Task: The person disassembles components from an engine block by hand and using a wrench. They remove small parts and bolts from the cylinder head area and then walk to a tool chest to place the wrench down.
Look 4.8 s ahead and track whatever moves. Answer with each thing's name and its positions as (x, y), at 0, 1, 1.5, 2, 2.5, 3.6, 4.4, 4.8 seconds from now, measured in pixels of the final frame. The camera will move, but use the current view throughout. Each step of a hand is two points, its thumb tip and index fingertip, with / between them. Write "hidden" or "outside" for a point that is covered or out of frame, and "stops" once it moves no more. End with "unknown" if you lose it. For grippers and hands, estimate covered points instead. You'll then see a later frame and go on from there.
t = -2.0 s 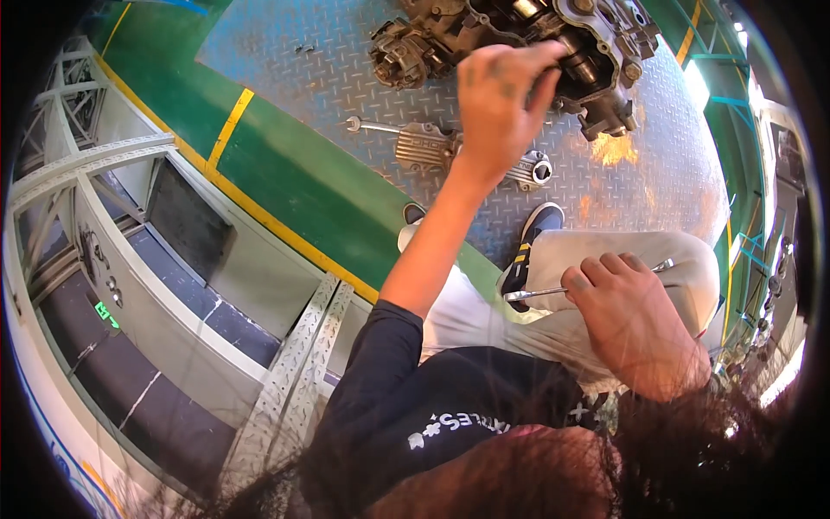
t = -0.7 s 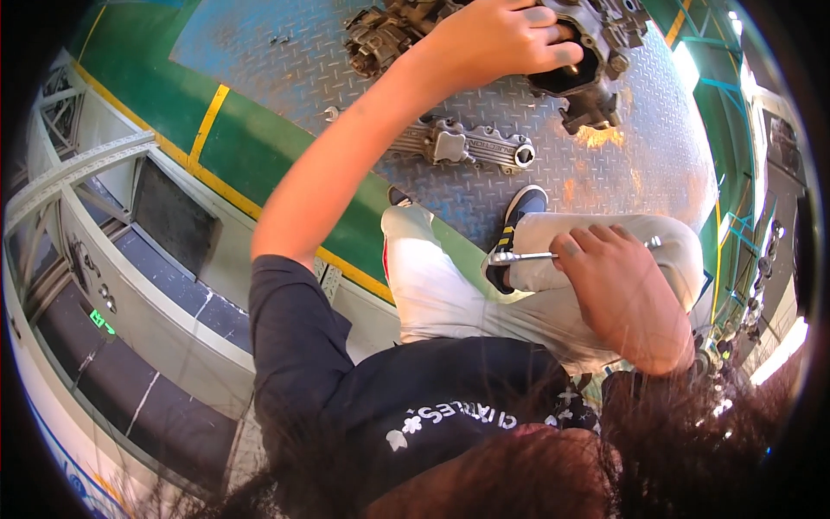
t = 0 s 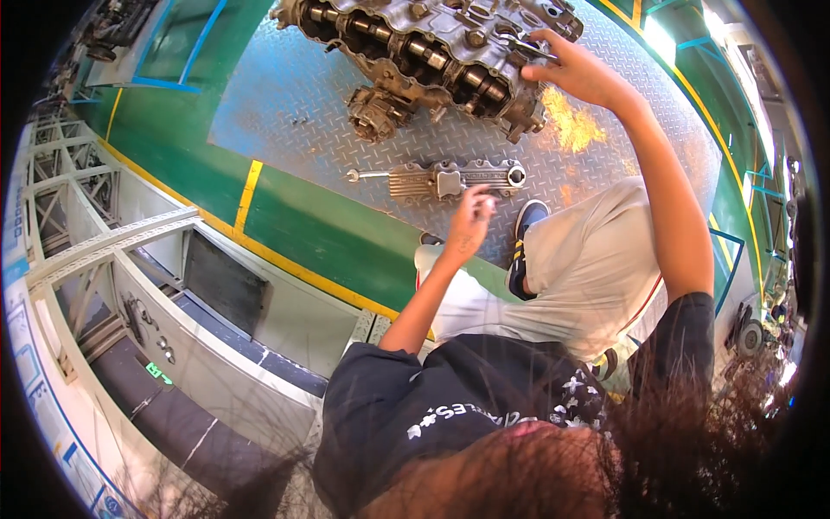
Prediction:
small silver combination wrench: (530, 49) (537, 70) (550, 71) (546, 87) (543, 91) (574, 55) (531, 194) (510, 96)
left hand: (489, 202)/(485, 188) (384, 275)/(384, 265) (375, 299)/(375, 290) (383, 308)/(383, 299) (381, 309)/(384, 300) (384, 286)/(389, 275) (411, 52)/(430, 43) (398, 60)/(419, 49)
right hand: (528, 69)/(536, 40) (540, 81)/(544, 64) (538, 78)/(536, 56) (542, 80)/(537, 59) (553, 78)/(539, 64) (581, 47)/(574, 31) (534, 197)/(531, 181) (479, 77)/(489, 34)

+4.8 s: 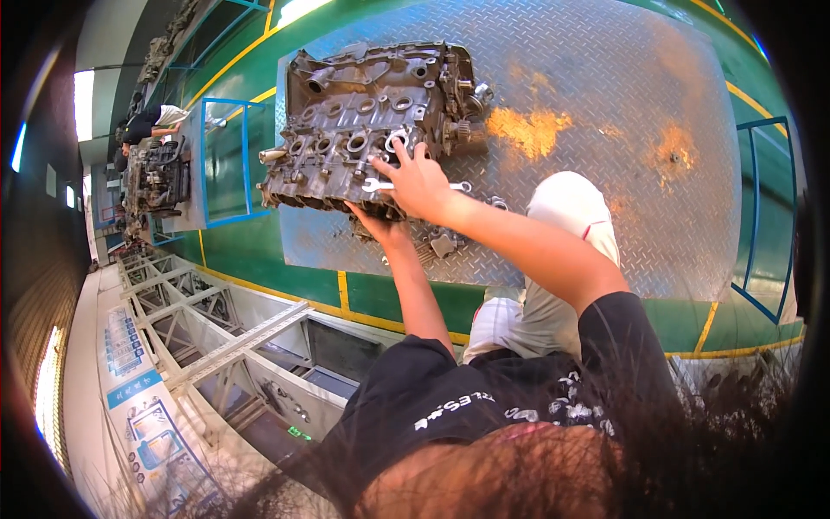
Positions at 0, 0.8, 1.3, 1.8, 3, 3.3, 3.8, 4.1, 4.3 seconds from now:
small silver combination wrench: (415, 187) (415, 185) (423, 174) hidden (379, 334) (384, 337) (396, 353) stops
cylinder head bolt: hidden hidden hidden hidden (429, 153) (393, 158) (402, 166) (418, 160) (416, 161)
left hand: (344, 201)/(358, 177) (358, 203)/(360, 180) (348, 201)/(366, 172) (414, 230)/(412, 219) (381, 330)/(395, 339) (388, 335)/(401, 344) (398, 351)/(412, 358) stops
right hand: (386, 190)/(372, 157) (394, 189)/(381, 159) (397, 185)/(374, 151) (420, 183)/(426, 179) (436, 151)/(453, 146) (410, 162)/(397, 146) (406, 152)/(416, 143) (414, 147)/(432, 160) (413, 149)/(429, 157)

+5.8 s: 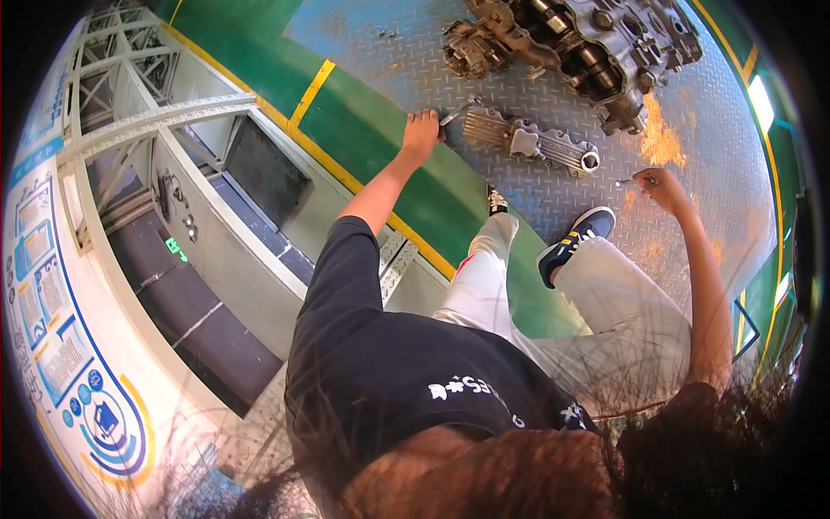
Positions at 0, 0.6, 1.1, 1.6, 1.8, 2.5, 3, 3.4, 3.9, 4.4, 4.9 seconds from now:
small silver combination wrench: (641, 180) (627, 191) stops
large silver combination wrench: (453, 115) (404, 129) (575, 221) (703, 71) (682, 54) (685, 53) (672, 46) (687, 56) (686, 51) (709, 101) (702, 137)
left hand: (440, 132)/(438, 115) (409, 136)/(387, 120) (525, 229)/(537, 157) (546, 135)/(534, 111) (523, 160)/(513, 133) (500, 162)/(495, 136) (492, 166)/(489, 139) (476, 174)/(472, 145) (473, 183)/(471, 154) (476, 187)/(475, 157) unknown
right hand: (643, 182)/(637, 179) (622, 197)/(633, 194) (669, 174)/(622, 156) unknown

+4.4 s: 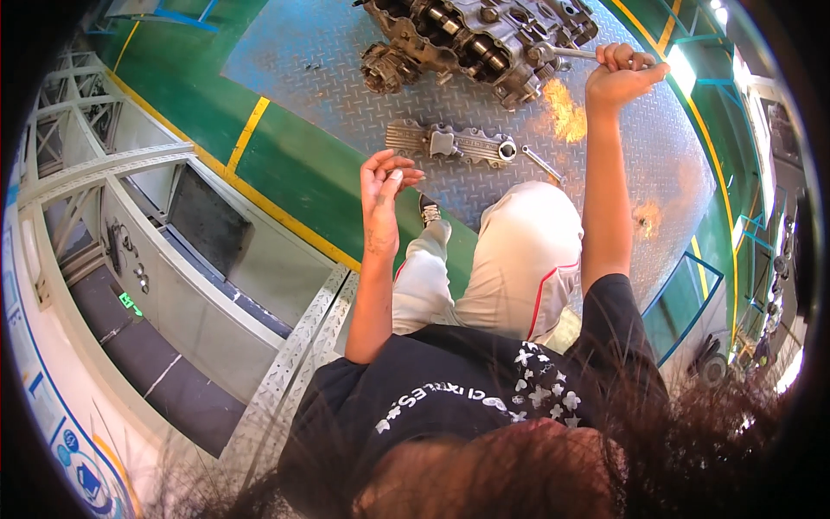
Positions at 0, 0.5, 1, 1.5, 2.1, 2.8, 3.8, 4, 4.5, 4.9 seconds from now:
large silver combination wrench: (587, 54) (587, 86) (580, 61) (557, 22) (579, 35) (573, 36) (564, 40) (620, 152) (572, 253) (574, 249)
right hand: (670, 69)/(634, 70) (612, 102)/(599, 92) (599, 70)/(603, 64) (575, 5)/outside (589, 32)/(592, 23) (587, 30)/(591, 24) (588, 44)/(595, 40) (613, 163)/(609, 172) (562, 260)/(561, 266) (566, 256)/(568, 261)

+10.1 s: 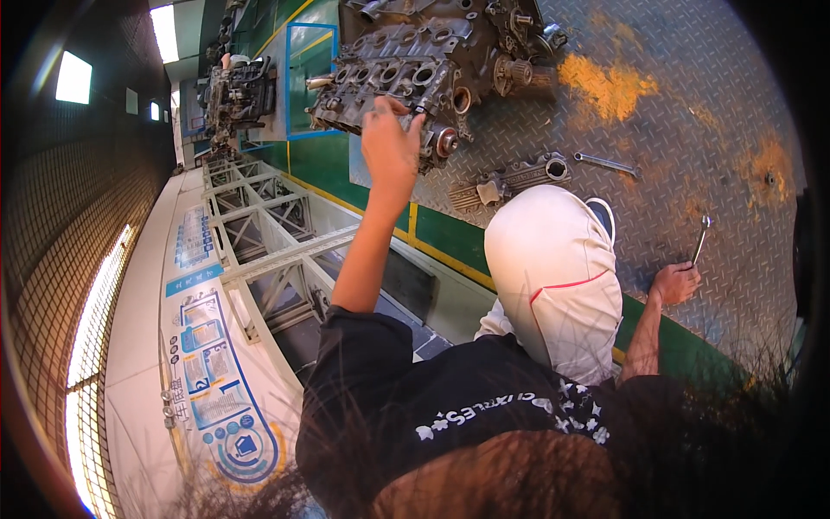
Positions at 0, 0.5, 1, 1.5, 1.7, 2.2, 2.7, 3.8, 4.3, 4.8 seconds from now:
left hand: (424, 119)/(401, 113) (425, 117)/(408, 109) (423, 117)/(407, 113) (418, 115)/(403, 110) (425, 118)/(414, 113) (424, 117)/(405, 109) (421, 117)/(401, 102) (422, 118)/(407, 94) (421, 114)/(394, 100) (424, 119)/(411, 105)

